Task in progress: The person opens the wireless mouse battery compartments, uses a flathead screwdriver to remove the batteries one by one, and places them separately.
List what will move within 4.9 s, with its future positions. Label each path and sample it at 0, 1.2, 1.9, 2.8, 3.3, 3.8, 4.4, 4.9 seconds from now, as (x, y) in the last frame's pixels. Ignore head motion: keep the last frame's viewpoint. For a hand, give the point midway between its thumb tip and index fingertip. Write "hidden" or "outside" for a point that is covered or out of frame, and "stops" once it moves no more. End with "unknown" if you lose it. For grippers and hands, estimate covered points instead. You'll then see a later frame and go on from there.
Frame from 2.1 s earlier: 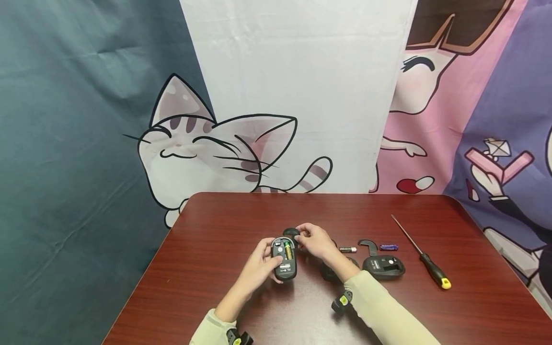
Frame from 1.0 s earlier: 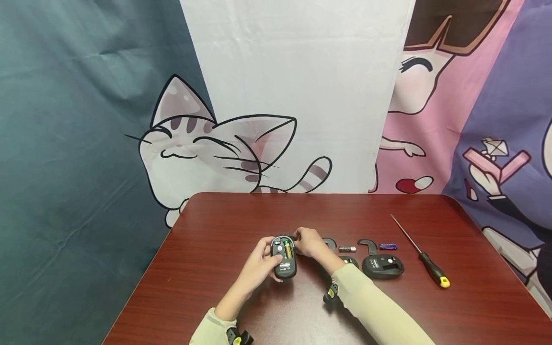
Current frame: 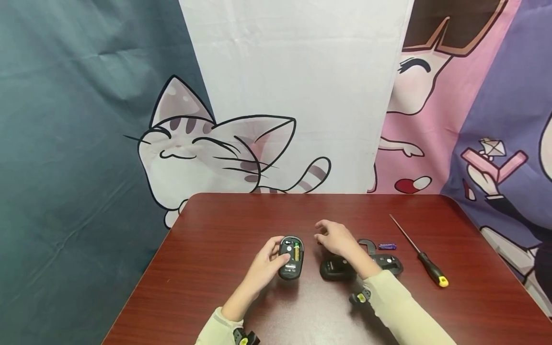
black wireless mouse: (291, 258) (306, 254) (305, 254) (304, 250) (307, 251) stops
black and yellow flathead screwdriver: (421, 254) (421, 254) (421, 254) (421, 254) (421, 254) (427, 249) (441, 238) (438, 237)
gold and green battery: (297, 252) (314, 255) (313, 257) (313, 253) (315, 255) stops
left hand: (289, 249) (306, 246) (303, 247) (302, 246) (304, 245) stops
right hand: (315, 233) (387, 238) (419, 250) (430, 265) (432, 269) (439, 259) (459, 236) (472, 233)

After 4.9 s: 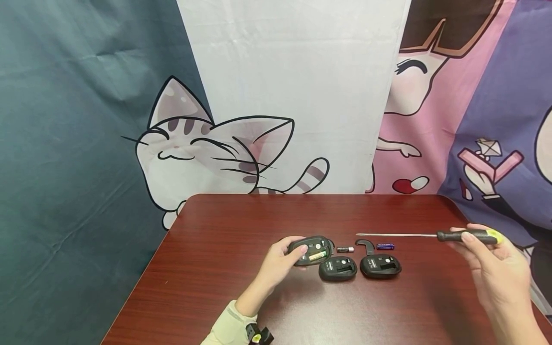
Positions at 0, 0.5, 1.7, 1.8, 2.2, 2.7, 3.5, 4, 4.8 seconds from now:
black and yellow flathead screwdriver: (436, 236) (430, 238) (394, 255) (397, 254) (393, 255) (383, 256) (381, 253) (396, 247) (394, 251)
right hand: (469, 232) (465, 233) (423, 252) (426, 251) (421, 252) (405, 257) (406, 255) (424, 237) (423, 246)

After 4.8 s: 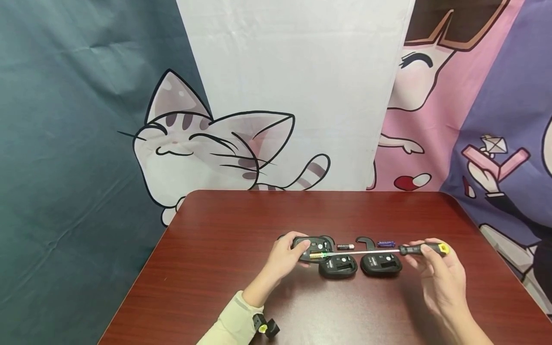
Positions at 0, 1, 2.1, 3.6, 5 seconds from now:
black and yellow flathead screwdriver: (396, 251) (400, 249) (436, 236) (429, 254) (433, 257)
right hand: (425, 246) (432, 248) (463, 245) (439, 262) (442, 271)

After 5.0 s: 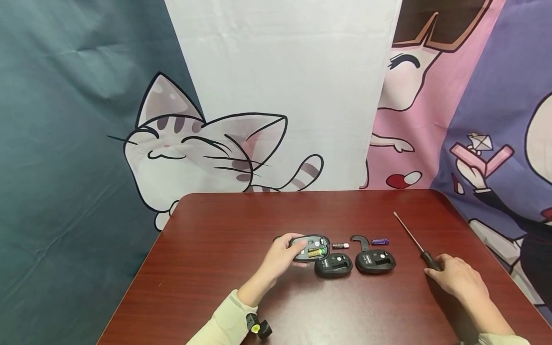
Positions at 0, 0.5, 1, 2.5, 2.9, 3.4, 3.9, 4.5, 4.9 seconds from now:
black wireless mouse: (310, 248) (310, 248) (312, 249) (314, 250) (315, 252) (316, 253) (314, 252) (304, 247) (297, 249)
gold and green battery: (317, 252) (316, 252) (320, 254) (323, 255) (324, 256) (324, 258) (322, 256) (317, 249) (317, 240)
left hand: (306, 241) (307, 241) (310, 243) (313, 244) (314, 245) (314, 246) (311, 245) (300, 241) (294, 243)
right hand: (434, 267) (408, 249) (365, 251) (334, 255) (332, 257) (332, 259) (329, 259) (326, 250) (326, 242)

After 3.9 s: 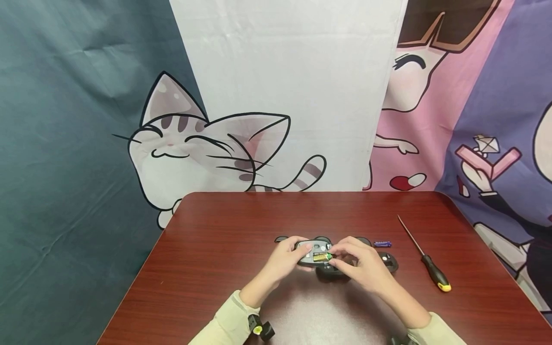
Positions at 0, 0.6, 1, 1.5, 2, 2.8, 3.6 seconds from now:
black wireless mouse: (315, 253) (305, 248) (298, 250) (295, 257) (295, 265) (297, 269) (299, 268)
gold and green battery: (323, 257) (318, 250) (319, 241) (313, 233) (307, 235) (301, 242) (302, 247)
left hand: (313, 246) (302, 242) (295, 244) (292, 251) (294, 259) stops
right hand: (330, 260) (327, 251) (328, 243) (321, 235) (314, 238) (307, 243) (309, 248)

